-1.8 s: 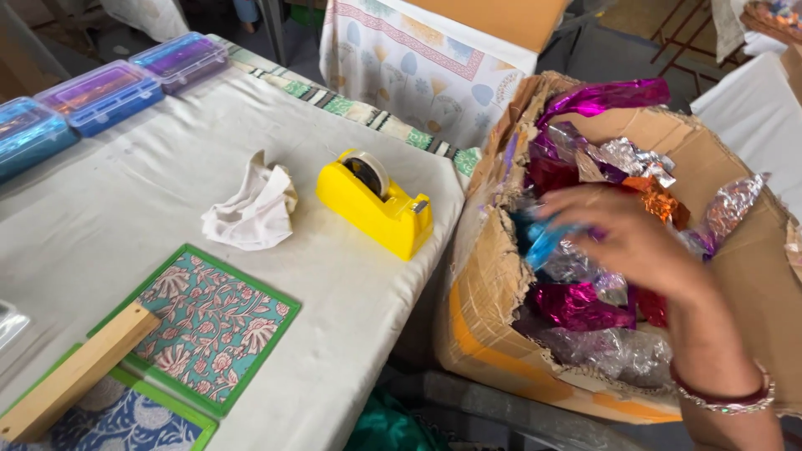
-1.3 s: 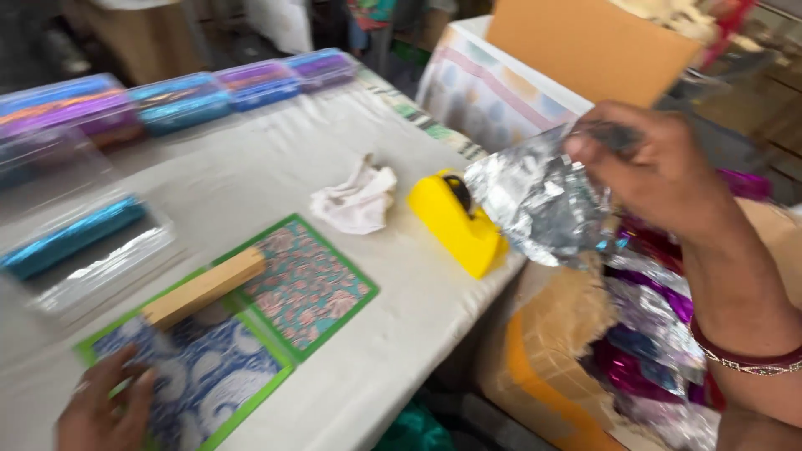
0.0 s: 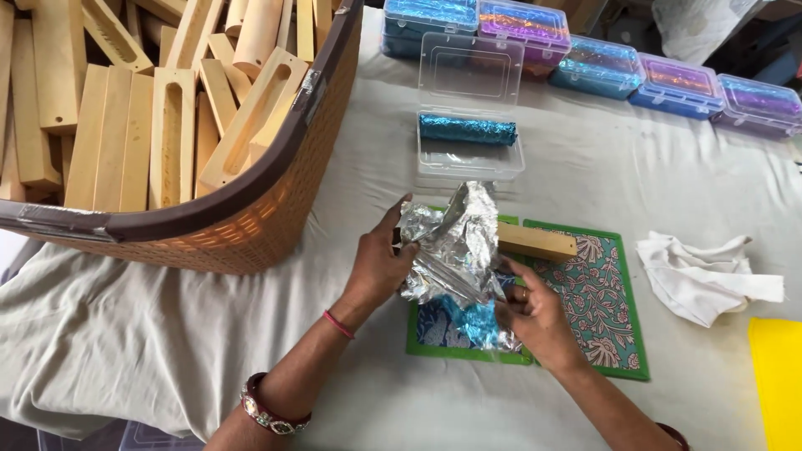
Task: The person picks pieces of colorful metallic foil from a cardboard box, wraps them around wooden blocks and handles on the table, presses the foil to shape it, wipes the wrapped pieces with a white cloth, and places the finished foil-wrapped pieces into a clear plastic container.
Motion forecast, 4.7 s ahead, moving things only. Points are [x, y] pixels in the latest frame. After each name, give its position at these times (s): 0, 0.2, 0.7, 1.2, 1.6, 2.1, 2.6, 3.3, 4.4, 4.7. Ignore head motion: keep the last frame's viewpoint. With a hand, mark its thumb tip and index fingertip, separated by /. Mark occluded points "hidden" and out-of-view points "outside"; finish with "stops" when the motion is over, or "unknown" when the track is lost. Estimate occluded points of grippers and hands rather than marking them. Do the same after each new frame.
blue and silver foil sheet: [456, 261] [450, 278] [450, 299] [449, 309] [461, 304] [450, 324] [456, 322] [437, 360] [487, 298] [496, 269]
wooden block with end holes: [524, 241] [524, 241] [524, 241] [524, 241] [524, 241] [524, 241] [524, 241] [524, 241] [593, 251] [439, 365]
left hand: [417, 245]/[408, 196] [419, 255]/[409, 204] [409, 238]/[411, 220] [441, 283]/[454, 260] [442, 301]/[445, 260] [449, 271]/[415, 202] [421, 261]/[418, 259] [486, 312]/[480, 246] [477, 229]/[467, 230] [475, 230]/[465, 230]
right hand: [488, 310]/[499, 260] [495, 304]/[510, 258] [437, 339]/[435, 286] [450, 349]/[446, 293] [505, 345]/[517, 308] [518, 301]/[495, 286] [518, 286]/[512, 272] [503, 300]/[494, 284] [583, 286]/[607, 231] [456, 385]/[452, 325]

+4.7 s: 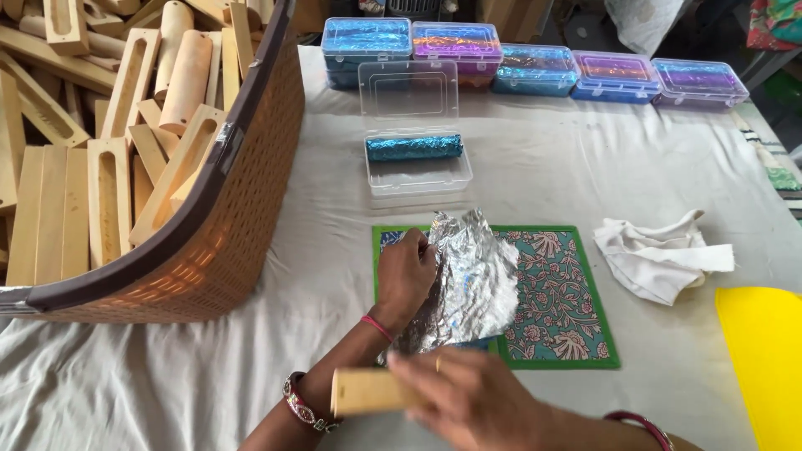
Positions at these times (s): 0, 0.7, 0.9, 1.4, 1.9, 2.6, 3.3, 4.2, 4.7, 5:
blue and silver foil sheet: [461, 282] [439, 307] [432, 316] [424, 310] [433, 320] [429, 322] [435, 322] [449, 302] [444, 295] [442, 295]
wooden block with end holes: [395, 391] [458, 277] [449, 279] [434, 272] [439, 275] [433, 280] [452, 283] [448, 261] [437, 256] [435, 255]
left hand: [433, 247]/[423, 249] [404, 231]/[407, 223] [416, 234]/[407, 227] [406, 236]/[406, 237] [421, 240]/[416, 234] [402, 272]/[405, 270] [426, 288]/[429, 258] [426, 268]/[433, 237] [402, 270]/[383, 269] [410, 271]/[394, 238]
right hand: [415, 409]/[401, 349] [462, 300]/[465, 262] [453, 301]/[456, 262] [439, 293]/[443, 255] [443, 273]/[458, 241] [467, 300]/[463, 288] [480, 292]/[485, 259] [473, 273]/[472, 242] stops

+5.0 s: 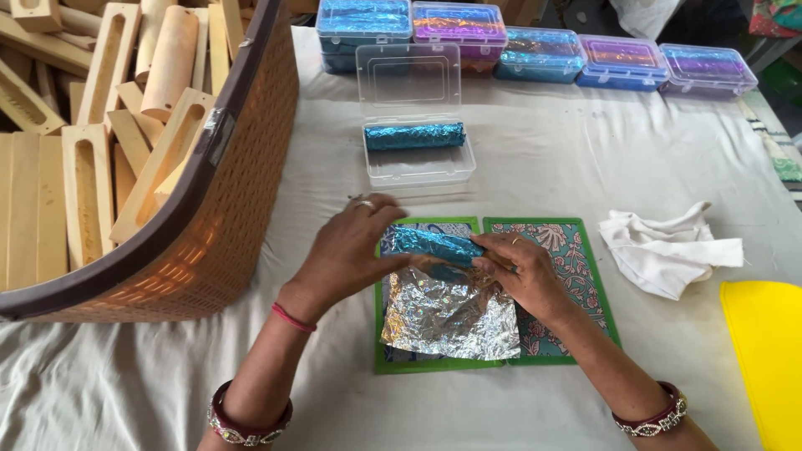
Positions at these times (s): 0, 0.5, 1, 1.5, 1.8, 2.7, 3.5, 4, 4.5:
blue and silver foil sheet: [445, 288] [451, 289] [456, 279] [455, 276] [459, 274] [449, 265] [451, 262] [450, 267] [445, 261]
wooden block with end holes: [439, 247] [454, 254] [461, 250] [458, 248] [465, 249] [454, 250] [454, 251] [453, 257] [448, 256]
left hand: [413, 264]/[396, 229] [431, 260]/[422, 234] [428, 268]/[423, 234] [432, 267]/[429, 214] [432, 263]/[434, 229] [417, 262]/[405, 202] [414, 257]/[418, 229] [409, 261]/[419, 231] [361, 231]/[380, 214]
right hand: [476, 266]/[473, 238] [479, 271]/[477, 240] [482, 274]/[485, 234] [483, 271]/[491, 233] [490, 267]/[492, 229] [495, 276]/[495, 245] [500, 264]/[496, 237] [494, 272]/[488, 242] [483, 282]/[481, 246]

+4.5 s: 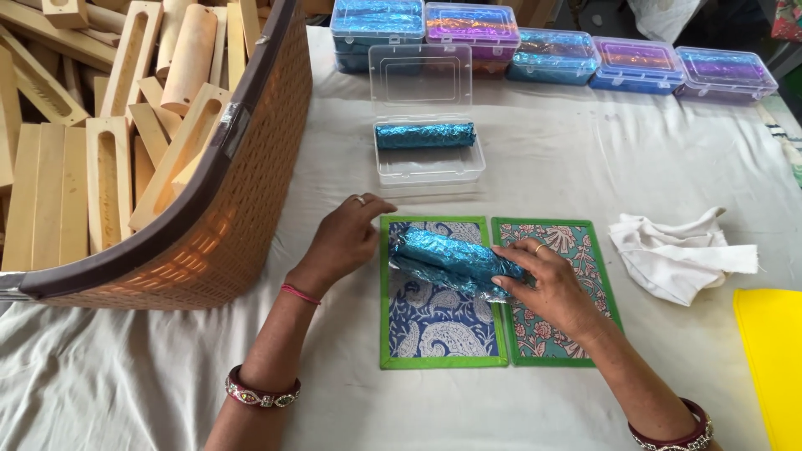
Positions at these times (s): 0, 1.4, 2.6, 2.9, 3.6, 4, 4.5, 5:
blue and silver foil sheet: [456, 261] [452, 261] [434, 229] [435, 241] [470, 211] [433, 136] [424, 147] [427, 149]
wooden block with end holes: [459, 256] [452, 261] [434, 229] [435, 241] [470, 211] [433, 136] [424, 147] [427, 149]
left hand: [373, 228]/[392, 212] [417, 272]/[417, 244] [403, 242]/[399, 217] [416, 257]/[403, 224] [389, 202]/[377, 204] [400, 172]/[374, 122] [410, 177]/[398, 132] [404, 176]/[398, 142]
right hand: [494, 283]/[493, 247] [485, 288]/[487, 249] [464, 225]/[466, 205] [461, 260]/[465, 233] [493, 235]/[495, 204] [469, 156]/[471, 128] [450, 167]/[448, 142] [473, 166]/[477, 146]

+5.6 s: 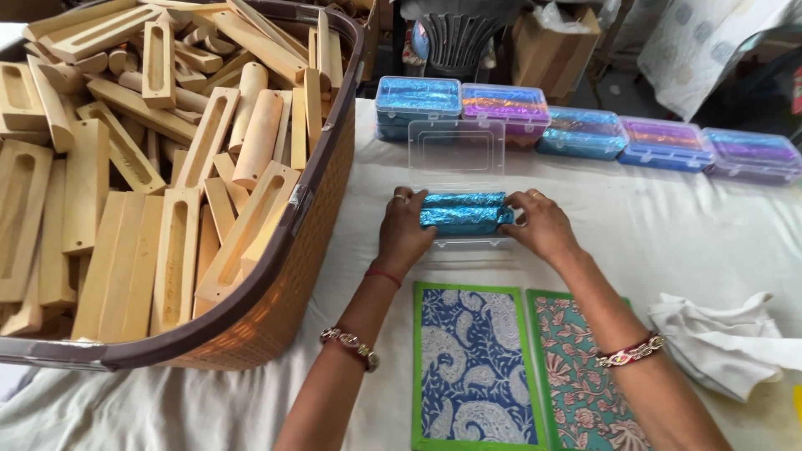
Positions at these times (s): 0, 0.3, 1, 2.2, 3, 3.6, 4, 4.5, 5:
left hand: [433, 229]/[423, 191] [436, 230]/[423, 189] [428, 221]/[424, 194] [421, 204]/[416, 190] [389, 242]/[393, 237] [389, 249]/[388, 240] [399, 258]/[394, 248] [400, 263]/[396, 247] [394, 263]/[395, 260]
right hand: [501, 232]/[506, 206] [502, 230]/[508, 206] [513, 215]/[508, 195] [519, 221]/[515, 224] [551, 315]/[545, 298] [409, 347]/[400, 297] [196, 219]/[187, 195] [149, 228]/[140, 206] [131, 282]/[74, 300]

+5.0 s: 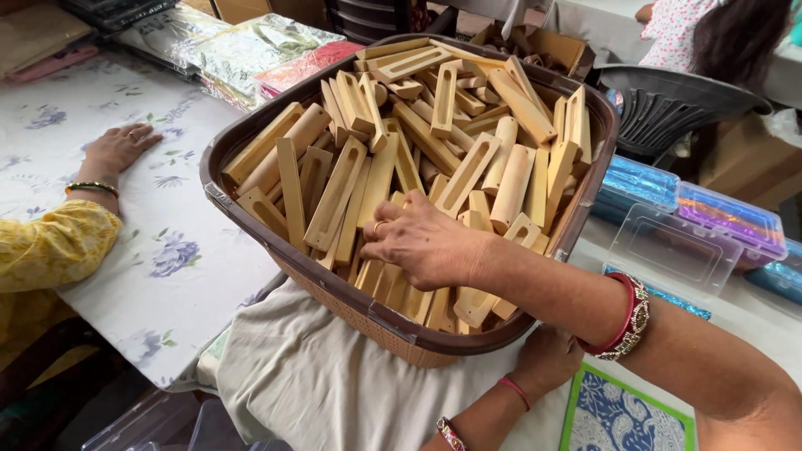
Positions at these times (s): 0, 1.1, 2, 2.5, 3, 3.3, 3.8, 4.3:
slotted wooden handle: [378, 179] [378, 201] hidden hidden [495, 206] [682, 441] outside outside
narrow plain wooden handle: hidden hidden [379, 266] [399, 267] [520, 190] [722, 443] outside outside
left hand: [577, 343]/[576, 339] [575, 345]/[578, 337] [572, 344]/[572, 341] [575, 343]/[578, 339] [576, 345]/[581, 340] [592, 351]/[597, 341] outside/[659, 399] outside/[643, 431]
right hand: [409, 262]/[366, 255] [403, 189]/[375, 186] [400, 276]/[380, 266] [423, 260]/[405, 250] [511, 235]/[521, 211] outside/[680, 420] outside outside

